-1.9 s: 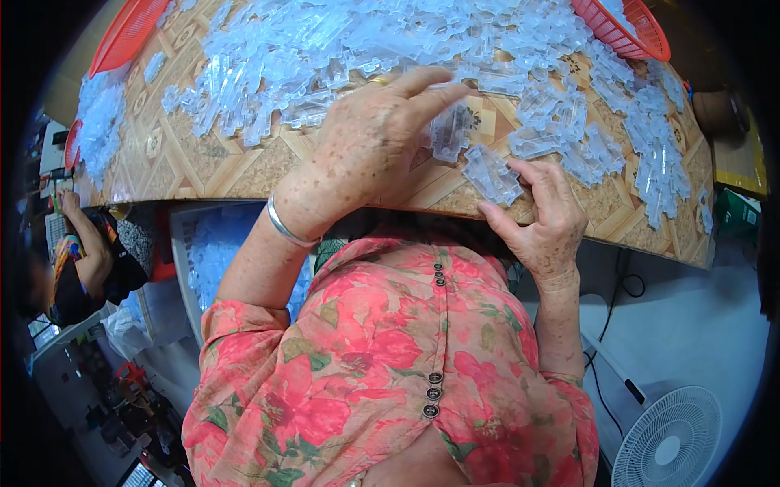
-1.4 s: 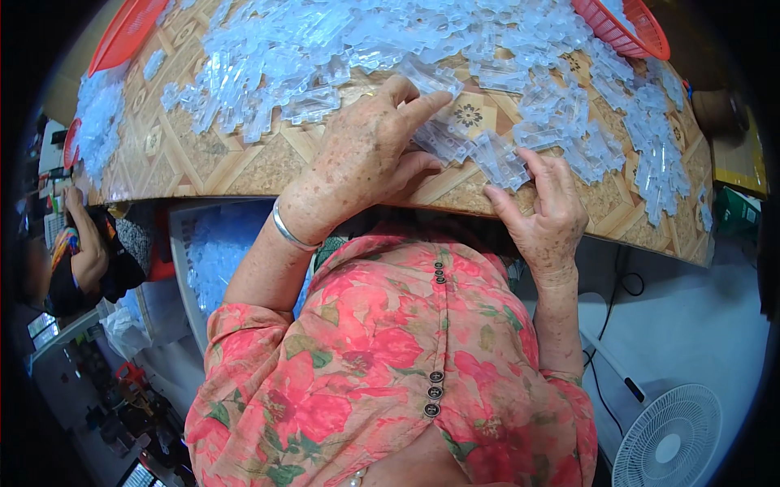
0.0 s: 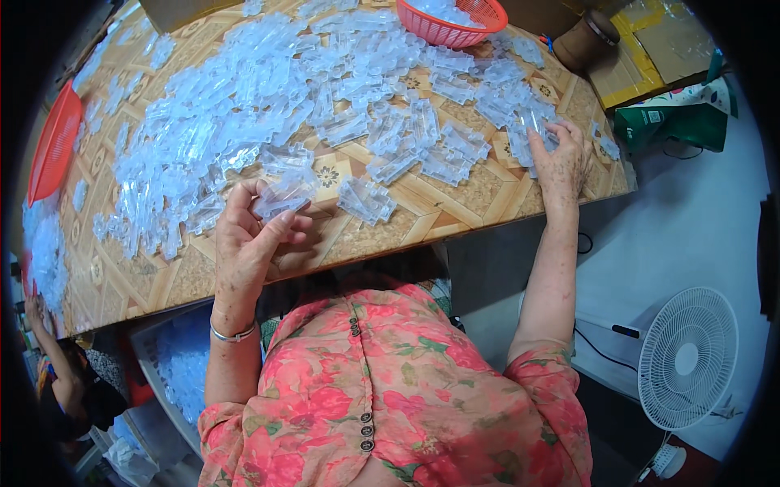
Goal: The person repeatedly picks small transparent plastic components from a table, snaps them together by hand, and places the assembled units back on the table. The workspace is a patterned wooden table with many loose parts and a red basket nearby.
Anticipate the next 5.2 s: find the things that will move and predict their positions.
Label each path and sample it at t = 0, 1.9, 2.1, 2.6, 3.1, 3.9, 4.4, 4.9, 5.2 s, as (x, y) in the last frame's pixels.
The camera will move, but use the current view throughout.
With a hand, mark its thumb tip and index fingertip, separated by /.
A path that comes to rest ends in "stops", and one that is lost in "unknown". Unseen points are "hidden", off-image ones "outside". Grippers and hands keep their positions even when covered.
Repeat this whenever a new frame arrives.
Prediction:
stack of clear plastic parts: (285, 195) (367, 206) (365, 210) (362, 215) (360, 213) (331, 236) (309, 229) (310, 215) (308, 215)
left hand: (288, 210)/(278, 187) (329, 208)/(361, 173) (335, 216)/(362, 174) (338, 224)/(362, 177) (339, 226)/(357, 176) (324, 258)/(323, 213) (305, 239)/(292, 214) (312, 234)/(292, 196) (313, 236)/(288, 197)
right hand: (532, 134)/(553, 124) (369, 242)/(383, 164) (363, 243)/(375, 166) (364, 246)/(366, 172) (358, 244)/(362, 168) (340, 249)/(335, 210) (325, 242)/(315, 209) (397, 64)/(393, 44) (395, 50)/(398, 39)

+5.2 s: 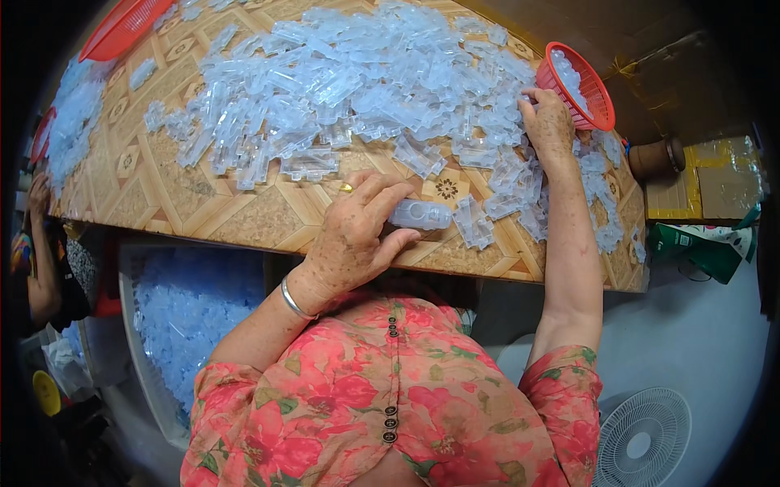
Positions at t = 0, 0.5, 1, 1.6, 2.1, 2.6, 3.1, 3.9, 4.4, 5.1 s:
stack of clear plastic parts: (419, 214) (422, 212) (423, 211) (426, 210) (426, 211) (396, 228) (384, 226) (388, 223) (282, 286) hidden
left hand: (411, 235)/(411, 190) (410, 230)/(413, 190) (406, 228)/(410, 194) (410, 224)/(411, 191) (410, 224)/(412, 193) (377, 237)/(387, 209) (378, 221)/(385, 203) (386, 213)/(390, 207) (265, 290)/(274, 270) (389, 206)/(405, 170)
right hand: (520, 102)/(525, 93) (477, 186)/(481, 167) (447, 191)/(449, 174) (447, 210)/(453, 190) (424, 215)/(429, 199) (405, 234)/(413, 210) (381, 218)/(389, 221) (388, 208)/(394, 211) (453, 237)/(444, 223) (545, 166)/(545, 160)

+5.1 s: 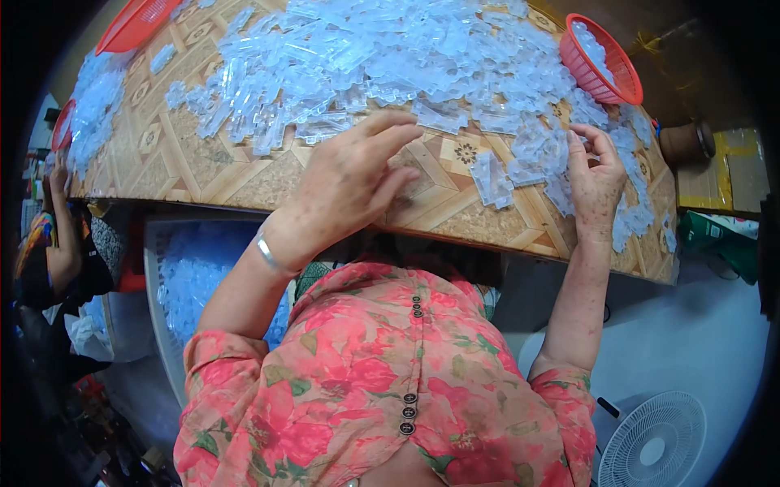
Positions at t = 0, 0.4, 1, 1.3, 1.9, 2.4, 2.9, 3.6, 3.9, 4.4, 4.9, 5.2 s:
stack of clear plastic parts: (440, 116) (443, 123) (422, 170) (425, 176) (422, 174) (425, 173) (429, 171) (426, 164) (400, 150) (400, 144) (468, 173) (469, 179)
small bunch of clear plastic parts: hidden hidden (615, 206) (617, 206) (619, 205) (599, 205) (474, 213) (476, 202) (457, 192) (450, 194) hidden hidden
left hand: (404, 169)/(419, 132) (418, 156)/(435, 122) (403, 187)/(411, 163) (404, 192)/(413, 143) (404, 191)/(419, 142) (409, 193)/(424, 144) (413, 194)/(421, 136) (414, 181)/(415, 143) (399, 168)/(389, 132) (366, 133)/(396, 121) (440, 163)/(449, 154) (442, 172)/(451, 156)
right hand: (569, 135)/(570, 130) (554, 158)/(559, 150) (504, 211)/(506, 187) (538, 210)/(541, 185) (604, 209)/(627, 206) (593, 212)/(602, 201) (488, 230)/(489, 199) (475, 226)/(483, 185) (471, 224)/(464, 161) (465, 219)/(463, 159) (442, 210)/(493, 148) (441, 218)/(490, 145)

